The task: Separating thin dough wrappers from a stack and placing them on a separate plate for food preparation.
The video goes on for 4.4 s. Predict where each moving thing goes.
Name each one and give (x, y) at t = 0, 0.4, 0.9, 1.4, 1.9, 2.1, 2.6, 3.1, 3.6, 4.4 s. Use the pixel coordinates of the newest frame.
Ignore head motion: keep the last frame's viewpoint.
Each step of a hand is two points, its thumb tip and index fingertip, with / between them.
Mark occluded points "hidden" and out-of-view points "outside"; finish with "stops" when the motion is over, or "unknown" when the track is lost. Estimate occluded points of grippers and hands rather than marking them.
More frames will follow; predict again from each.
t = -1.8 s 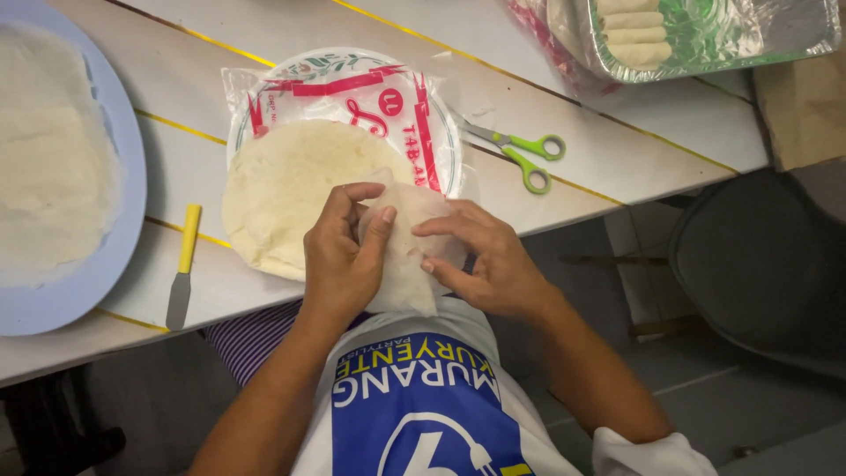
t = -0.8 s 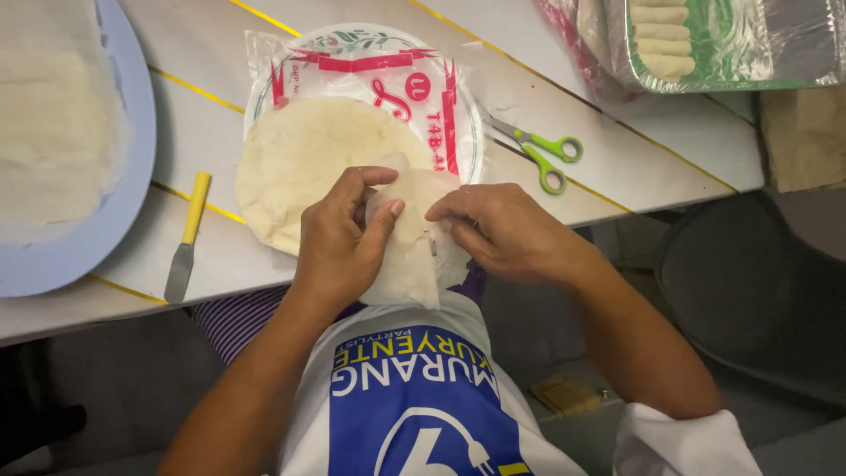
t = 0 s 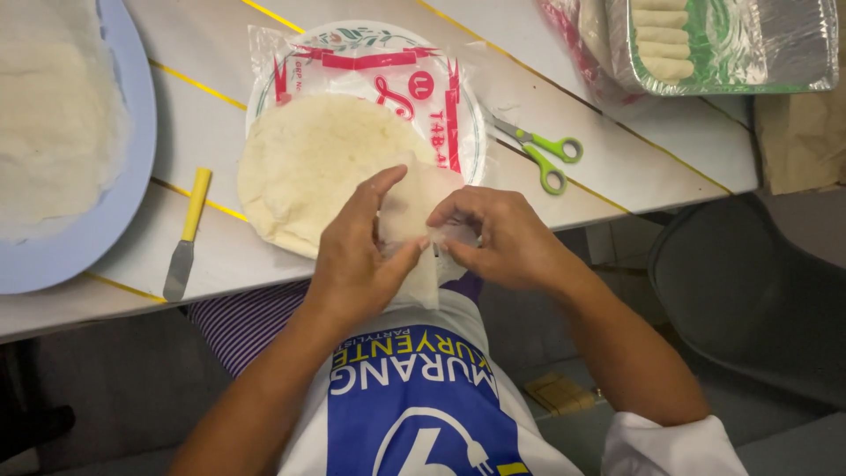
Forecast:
left hand: (419, 239)/(401, 165) (412, 243)/(431, 225) (428, 247)/(423, 232) (428, 245)/(422, 236) (434, 243)/(430, 236) (437, 246)/(432, 243) (433, 247)/(428, 243) (432, 246)/(427, 245) (431, 245)/(427, 244) (417, 247)/(427, 222)

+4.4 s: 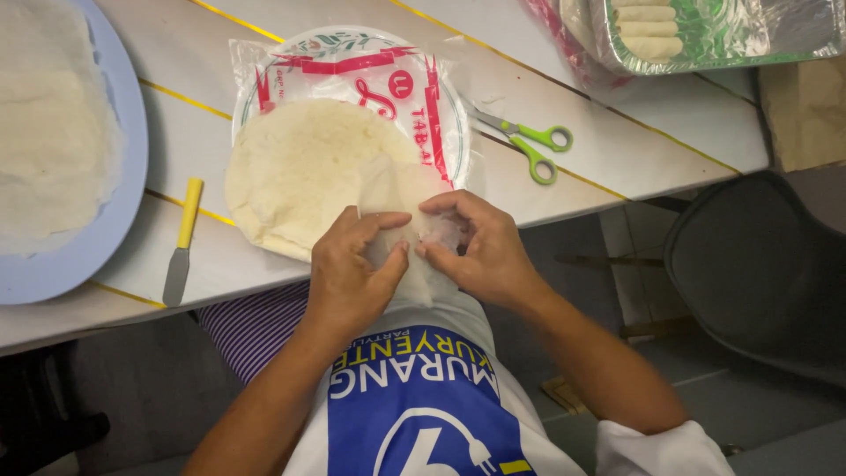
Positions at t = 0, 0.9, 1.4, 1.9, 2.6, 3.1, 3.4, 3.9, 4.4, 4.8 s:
thin translucent dough wrapper: (411, 231) (408, 230) (396, 229) (380, 230) (373, 235) (376, 243) (380, 245) (383, 215) (372, 201) (367, 202)
left hand: (399, 243)/(407, 217) (403, 249)/(409, 207) (388, 257)/(384, 214) (370, 255)/(365, 209) (364, 237)/(353, 199) (370, 228)/(355, 201) (367, 212)/(366, 207) (364, 167)/(369, 157) (333, 145)/(346, 153) (312, 139)/(329, 147)
right hand: (423, 248)/(424, 207) (424, 248)/(435, 199) (412, 239)/(425, 197) (407, 240)/(419, 207) (376, 228)/(383, 218) (381, 244)/(390, 242) (388, 212)/(395, 213) (386, 166)/(391, 165) (390, 137)/(388, 150) (396, 128)/(393, 142)

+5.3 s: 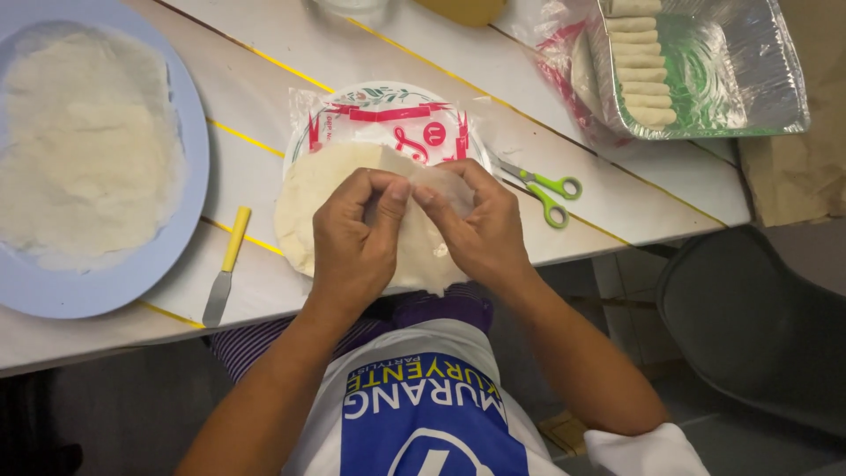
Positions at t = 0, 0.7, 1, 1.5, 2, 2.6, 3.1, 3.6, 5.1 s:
thin translucent dough wrapper: (418, 230) (422, 237) (421, 239) (421, 232) (422, 229) (423, 232) (421, 233) (421, 227) (411, 214)
left hand: (401, 176)/(408, 195) (406, 180)/(403, 191) (399, 180)/(393, 192) (418, 188)/(414, 198) (391, 175)/(393, 187) (423, 177)/(420, 182) (393, 173)/(400, 184) (419, 192)/(403, 180) (369, 167)/(371, 181)
right hand: (420, 188)/(428, 179) (439, 181)/(439, 188) (440, 182)/(441, 193) (432, 177)/(423, 178) (450, 165)/(440, 175) (442, 178)/(429, 178) (444, 175)/(439, 181) (447, 174)/(439, 183) (443, 177)/(453, 182)

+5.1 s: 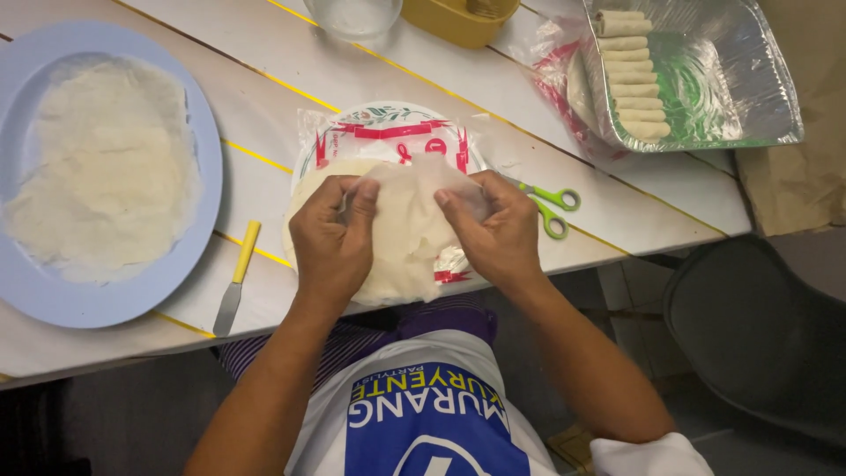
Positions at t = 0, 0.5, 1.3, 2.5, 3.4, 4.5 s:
thin translucent dough wrapper: (411, 226) (411, 217) (434, 205) (435, 215) (441, 205) (424, 213)
left hand: (370, 182)/(373, 195) (348, 180)/(358, 197) (421, 170)/(413, 167) (431, 173)/(420, 178) (437, 178)/(431, 184) (421, 179)/(403, 158)
right hand: (441, 190)/(451, 195) (465, 191)/(473, 198) (464, 209)/(480, 196) (458, 199)/(463, 201) (455, 207)/(466, 166) (447, 184)/(446, 184)

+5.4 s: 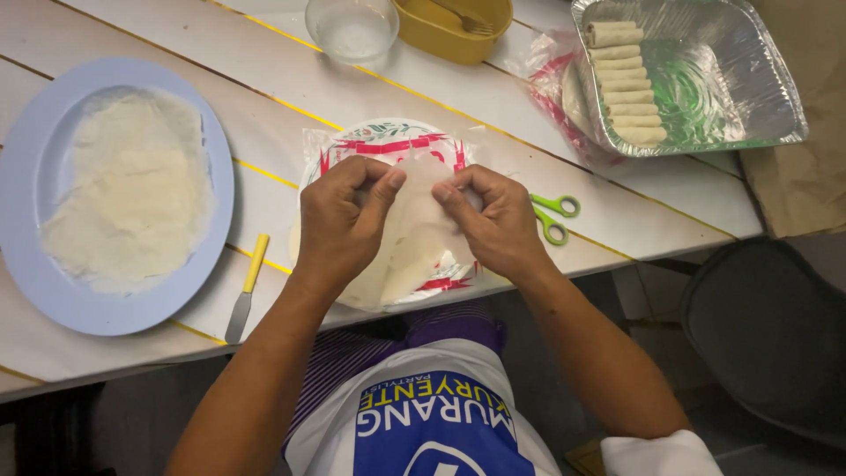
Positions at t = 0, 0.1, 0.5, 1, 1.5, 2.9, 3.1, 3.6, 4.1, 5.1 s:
thin translucent dough wrapper: (412, 227) (412, 227) (410, 226) (411, 220) (415, 219) (411, 238) (410, 245) (418, 245) (410, 235) (416, 230)
left hand: (394, 171)/(397, 184) (394, 171)/(397, 184) (383, 170)/(387, 184) (370, 165)/(376, 181) (411, 180)/(397, 181) (418, 197)/(417, 190) (425, 196)/(421, 191) (421, 188)/(416, 189) (405, 181)/(404, 189) (408, 180)/(411, 175)
right hand: (442, 187)/(442, 201) (441, 187)/(441, 201) (450, 187)/(449, 197) (465, 182)/(463, 194) (442, 204)/(444, 213) (423, 205)/(423, 216) (423, 212)/(428, 210) (429, 194)/(428, 189) (425, 183)/(424, 187) (426, 169)/(423, 172)

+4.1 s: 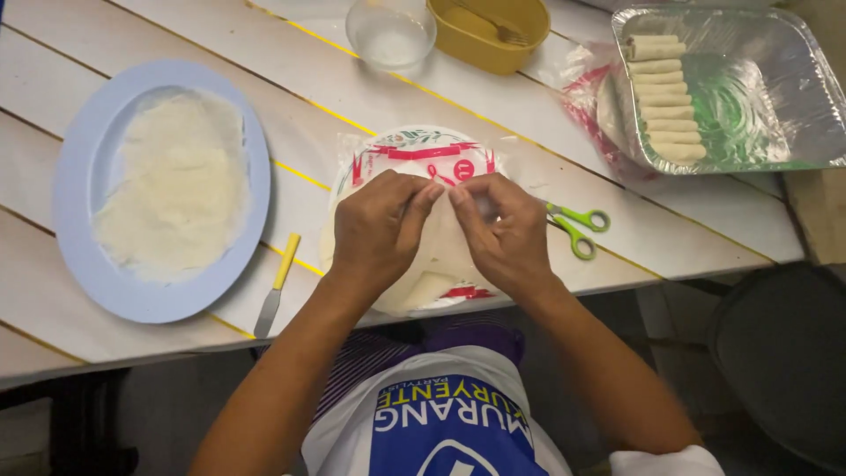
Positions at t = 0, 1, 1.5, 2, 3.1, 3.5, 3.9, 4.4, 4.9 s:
left hand: (437, 187)/(435, 194) (439, 186)/(442, 181) (441, 177)/(443, 177) (441, 170)/(447, 180) (436, 187)/(431, 196) (422, 176)/(423, 189) (404, 178)/(409, 188) (397, 174)/(404, 188) (444, 191)/(436, 181)
right hand: (457, 189)/(455, 194) (458, 176)/(455, 178) (469, 175)/(460, 181) (472, 182)/(464, 187) (455, 181)/(456, 185) (448, 191)/(452, 195) (460, 198)/(456, 197) (470, 199)/(466, 200) (452, 208)/(458, 201)

